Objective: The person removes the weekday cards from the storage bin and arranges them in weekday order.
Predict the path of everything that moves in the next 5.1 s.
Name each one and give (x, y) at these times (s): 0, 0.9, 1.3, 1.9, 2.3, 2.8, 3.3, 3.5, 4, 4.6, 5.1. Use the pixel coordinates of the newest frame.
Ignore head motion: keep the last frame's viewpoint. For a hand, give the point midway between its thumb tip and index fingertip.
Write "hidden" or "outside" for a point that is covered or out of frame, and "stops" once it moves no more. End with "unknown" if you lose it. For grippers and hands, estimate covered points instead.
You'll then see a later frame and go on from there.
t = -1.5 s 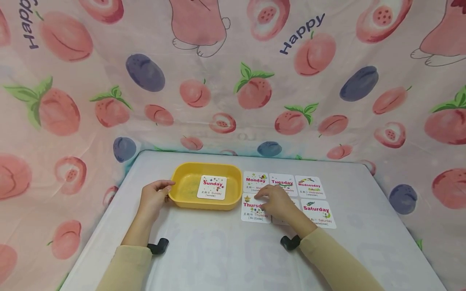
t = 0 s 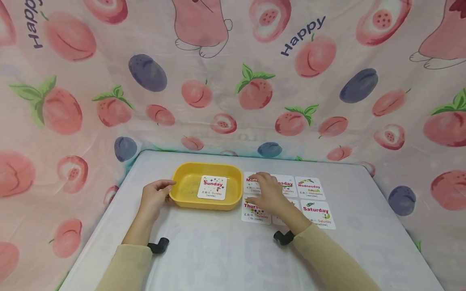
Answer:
right hand: (249, 187) (223, 182) (214, 184) stops

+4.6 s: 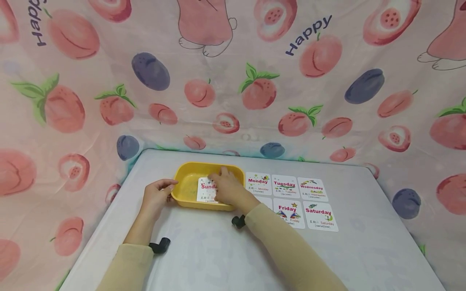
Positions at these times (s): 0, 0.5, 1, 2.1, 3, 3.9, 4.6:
white Sunday flashcard: (212, 189) (211, 191) (209, 190) (216, 183) (233, 186) (255, 215) (257, 238)
right hand: (213, 188) (214, 186) (214, 185) (222, 175) (242, 179) (264, 207) (265, 229)

